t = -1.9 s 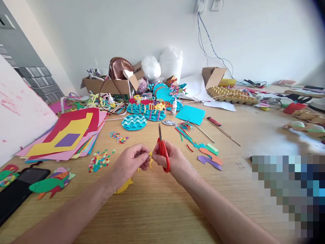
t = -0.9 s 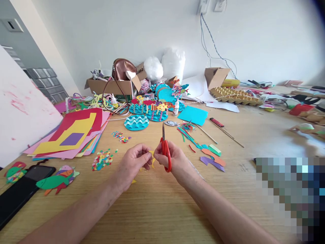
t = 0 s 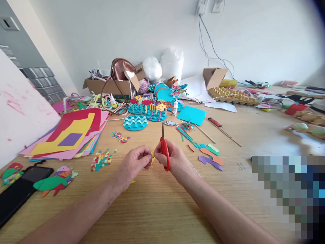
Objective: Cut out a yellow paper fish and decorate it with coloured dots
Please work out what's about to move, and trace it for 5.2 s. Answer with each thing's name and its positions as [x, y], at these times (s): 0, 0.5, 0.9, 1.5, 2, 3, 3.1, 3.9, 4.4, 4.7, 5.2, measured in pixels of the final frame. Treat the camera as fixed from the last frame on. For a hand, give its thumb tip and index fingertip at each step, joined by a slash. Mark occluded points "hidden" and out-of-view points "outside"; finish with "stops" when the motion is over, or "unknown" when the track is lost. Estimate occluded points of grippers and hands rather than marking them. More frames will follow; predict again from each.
red-handled scissors: [165, 146] [163, 147] [162, 147] [160, 149] [160, 149] [156, 162] [155, 162] [155, 163] [160, 148] stops
small yellow paper piece: [152, 155] [151, 156] [150, 156] [150, 157] [150, 157] [140, 146] [140, 146] [139, 148] [146, 153] [152, 153] [151, 155]
left hand: [154, 156]/[152, 160] [152, 157]/[150, 162] [150, 157]/[149, 162] [152, 159]/[150, 165] [151, 158]/[149, 163] [141, 148]/[141, 151] [141, 148]/[141, 152] [141, 150]/[140, 153] [146, 151]/[147, 154] [151, 153]/[154, 156] [148, 154]/[153, 154]
right hand: [156, 156]/[157, 152] [156, 158]/[156, 154] [154, 157]/[156, 154] [152, 160]/[155, 155] [152, 160]/[154, 155] [148, 163]/[157, 171] [147, 163]/[158, 171] [146, 163]/[160, 170] [149, 161]/[152, 156] [153, 157]/[156, 151] [149, 159]/[156, 153]

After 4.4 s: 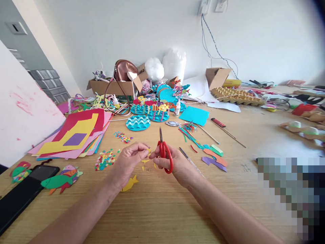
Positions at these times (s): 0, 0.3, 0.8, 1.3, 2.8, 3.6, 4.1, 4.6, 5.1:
red-handled scissors: [163, 148] [166, 146] [165, 147] [161, 152] [158, 161] [166, 148] [166, 147] [167, 147] [164, 148]
small yellow paper piece: [150, 153] [155, 153] [155, 155] [151, 152] [144, 144] [152, 157] [155, 159] [155, 157] [154, 160]
left hand: [149, 151]/[150, 154] [154, 154]/[158, 156] [152, 154]/[156, 155] [152, 153]/[150, 156] [146, 146]/[145, 149] [152, 156]/[151, 159] [154, 158]/[154, 161] [156, 159]/[154, 161] [156, 163]/[154, 165]
right hand: [153, 161]/[156, 156] [157, 157]/[160, 151] [153, 159]/[160, 153] [153, 155]/[157, 160] [153, 159]/[161, 169] [155, 159]/[159, 155] [156, 158]/[161, 153] [157, 157]/[161, 152] [154, 161]/[159, 155]

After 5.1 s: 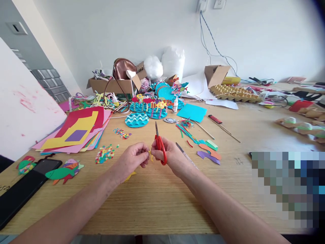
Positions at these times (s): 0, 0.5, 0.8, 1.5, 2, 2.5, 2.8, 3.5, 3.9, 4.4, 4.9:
red-handled scissors: [159, 142] [159, 141] [160, 143] [161, 146] [162, 143] [161, 140] [162, 140] [161, 145] [159, 148] stops
small yellow paper piece: [150, 152] [149, 152] [128, 136] [126, 133] [135, 135] [151, 145] [153, 146] [146, 140] [143, 136] [145, 135] [146, 135]
left hand: [151, 155]/[150, 157] [150, 154]/[148, 156] [129, 138]/[127, 140] [124, 133]/[125, 136] [136, 135]/[133, 138] [151, 147]/[150, 149] [152, 148]/[152, 150] [149, 137]/[145, 143] [145, 133]/[142, 138] [147, 135]/[144, 140] [147, 135]/[144, 139]
right hand: [150, 153]/[154, 148] [151, 152]/[155, 148] [151, 152]/[154, 148] [156, 151]/[157, 151] [156, 149]/[157, 149] [152, 147]/[156, 145] [156, 149]/[157, 144] [155, 144]/[162, 151] [154, 149]/[162, 155] stops

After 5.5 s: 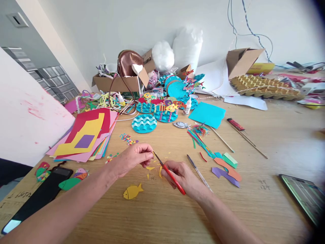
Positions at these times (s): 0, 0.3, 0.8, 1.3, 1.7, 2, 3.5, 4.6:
red-handled scissors: [168, 171] [168, 172] [167, 173] [167, 174] [167, 173] [169, 169] [173, 159] [181, 154]
small yellow paper piece: [153, 155] [153, 155] [154, 156] [153, 156] [153, 156] [152, 158] [165, 168] [168, 160]
left hand: [155, 156]/[152, 159] [155, 156]/[151, 160] [156, 157]/[152, 160] [156, 159]/[152, 161] [156, 159]/[151, 161] [154, 157]/[151, 160] [161, 168]/[168, 172] [168, 162]/[166, 164]
right hand: [161, 171]/[170, 180] [162, 172]/[169, 181] [160, 171]/[172, 179] [159, 172]/[171, 181] [160, 172]/[173, 180] [163, 167]/[168, 180] [165, 171]/[169, 167] [170, 160]/[174, 156]

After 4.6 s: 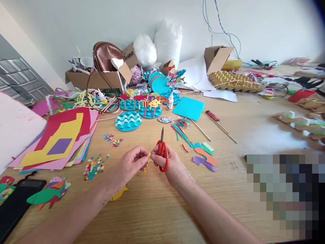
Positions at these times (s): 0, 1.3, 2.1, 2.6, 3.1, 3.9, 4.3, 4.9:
red-handled scissors: [162, 148] [162, 149] [154, 164] [152, 168] [151, 165] [151, 163] [152, 163] [155, 169]
small yellow paper piece: [149, 155] [149, 156] [132, 151] [133, 153] [120, 143] [116, 141] hidden hidden
left hand: [150, 157]/[148, 160] [150, 157]/[148, 161] [134, 153]/[130, 156] [134, 154]/[131, 157] [121, 144]/[119, 147] [114, 140]/[115, 145] [113, 140]/[113, 143] [135, 156]/[136, 158]
right hand: [151, 155]/[155, 151] [151, 156]/[155, 152] [147, 164]/[157, 170] [145, 168]/[156, 174] [147, 162]/[155, 171] [151, 160]/[153, 168] [152, 162]/[157, 168] [156, 166]/[160, 168]

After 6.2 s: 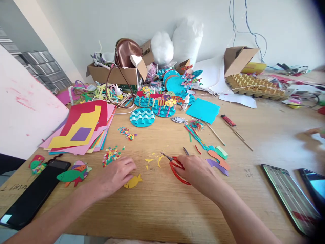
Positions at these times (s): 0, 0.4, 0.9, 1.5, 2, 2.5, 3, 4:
red-handled scissors: [175, 166] [183, 187] stops
yellow paper fish: [133, 182] [134, 181] [136, 181] [138, 180] [138, 178] [131, 182] [123, 187] [123, 187]
left hand: [132, 174]/[135, 175] [132, 181]/[137, 182] [140, 192]/[150, 174] [140, 182]/[148, 167] [134, 180]/[143, 173] [125, 192]/[139, 181] [137, 157]/[145, 155] [138, 151]/[144, 151]
right hand: [176, 164]/[181, 172] [190, 192]/[189, 193] [167, 163]/[169, 147] [159, 185]/[158, 164] [185, 184]/[181, 182] [182, 178]/[177, 175] [160, 156]/[152, 153] [156, 155]/[156, 158]

